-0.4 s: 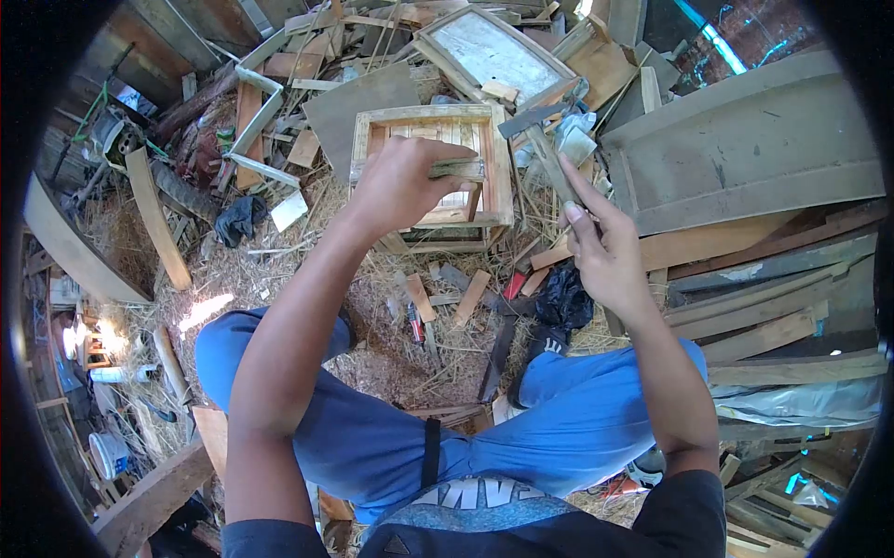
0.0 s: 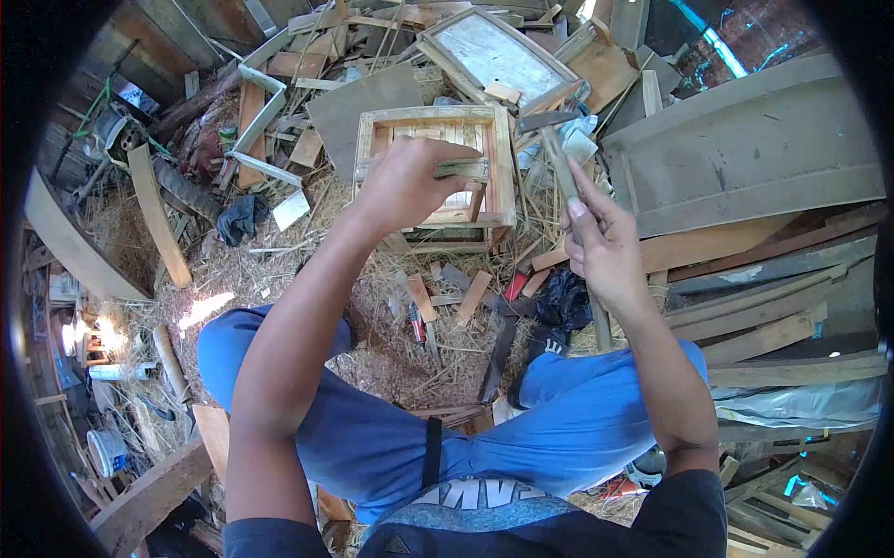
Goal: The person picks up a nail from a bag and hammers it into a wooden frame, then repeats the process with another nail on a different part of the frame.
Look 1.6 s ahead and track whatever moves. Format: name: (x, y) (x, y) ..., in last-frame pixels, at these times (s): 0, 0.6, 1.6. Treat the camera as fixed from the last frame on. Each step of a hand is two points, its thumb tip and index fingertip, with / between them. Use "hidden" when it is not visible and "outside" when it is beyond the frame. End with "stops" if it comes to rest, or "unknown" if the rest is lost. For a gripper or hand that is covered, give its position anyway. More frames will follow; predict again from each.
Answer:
hammer with wooden handle: (562, 170) (556, 178) (546, 160)
right hand: (568, 202)/(565, 157) (557, 217)/(550, 172) (609, 225)/(571, 160)

